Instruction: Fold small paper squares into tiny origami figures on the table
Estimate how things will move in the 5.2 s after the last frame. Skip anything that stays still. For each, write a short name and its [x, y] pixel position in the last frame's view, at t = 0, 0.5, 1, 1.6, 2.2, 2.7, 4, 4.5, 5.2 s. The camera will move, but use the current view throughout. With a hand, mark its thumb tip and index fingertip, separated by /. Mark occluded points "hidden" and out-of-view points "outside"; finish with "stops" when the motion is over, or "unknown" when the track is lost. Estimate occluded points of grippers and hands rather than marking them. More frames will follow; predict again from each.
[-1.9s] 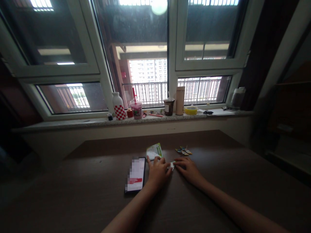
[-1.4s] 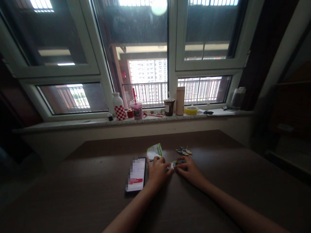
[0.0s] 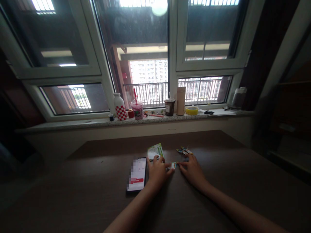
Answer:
right hand: [180, 165]/[177, 163] [181, 162]/[179, 160] [179, 162]/[179, 164] [178, 165]/[180, 163] [175, 171]/[179, 162] [180, 164]/[179, 164] [180, 163]/[180, 165] [179, 165]/[181, 163] [176, 172]/[180, 163]

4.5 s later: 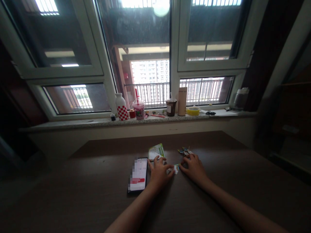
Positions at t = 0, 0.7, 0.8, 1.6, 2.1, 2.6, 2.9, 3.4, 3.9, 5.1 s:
right hand: [180, 165]/[182, 164] [178, 172]/[181, 163] [178, 173]/[181, 163] [179, 169]/[176, 169] [182, 164]/[179, 163] [181, 163]/[180, 163] [181, 163]/[182, 166] [178, 167]/[181, 165] [176, 172]/[181, 165] [180, 167]/[177, 166]

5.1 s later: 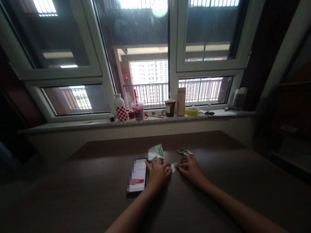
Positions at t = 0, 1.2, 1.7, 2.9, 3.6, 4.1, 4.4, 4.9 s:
right hand: [179, 167]/[177, 167] [180, 164]/[181, 165] [176, 170]/[181, 165] [180, 165]/[177, 163] [180, 164]/[178, 163] [179, 166]/[176, 160] [178, 166]/[177, 165] [179, 167]/[181, 168]

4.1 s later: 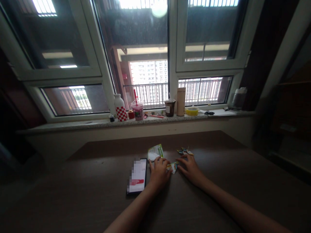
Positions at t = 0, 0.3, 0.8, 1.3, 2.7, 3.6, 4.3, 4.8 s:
right hand: [179, 166]/[176, 160] [178, 166]/[177, 165] [179, 167]/[181, 169] [176, 169]/[176, 169] [176, 168]/[178, 167] [179, 167]/[176, 164] [179, 171]/[173, 170] [180, 171]/[175, 171]

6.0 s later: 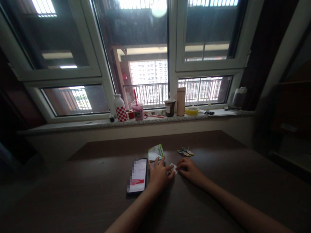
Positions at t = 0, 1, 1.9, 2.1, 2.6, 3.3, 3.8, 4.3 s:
left hand: [174, 173]/[174, 166] [175, 172]/[173, 163] [175, 172]/[172, 163] [175, 172]/[172, 163] [175, 172]/[172, 163] [172, 173]/[172, 167] [172, 171]/[170, 172] [172, 171]/[172, 167]

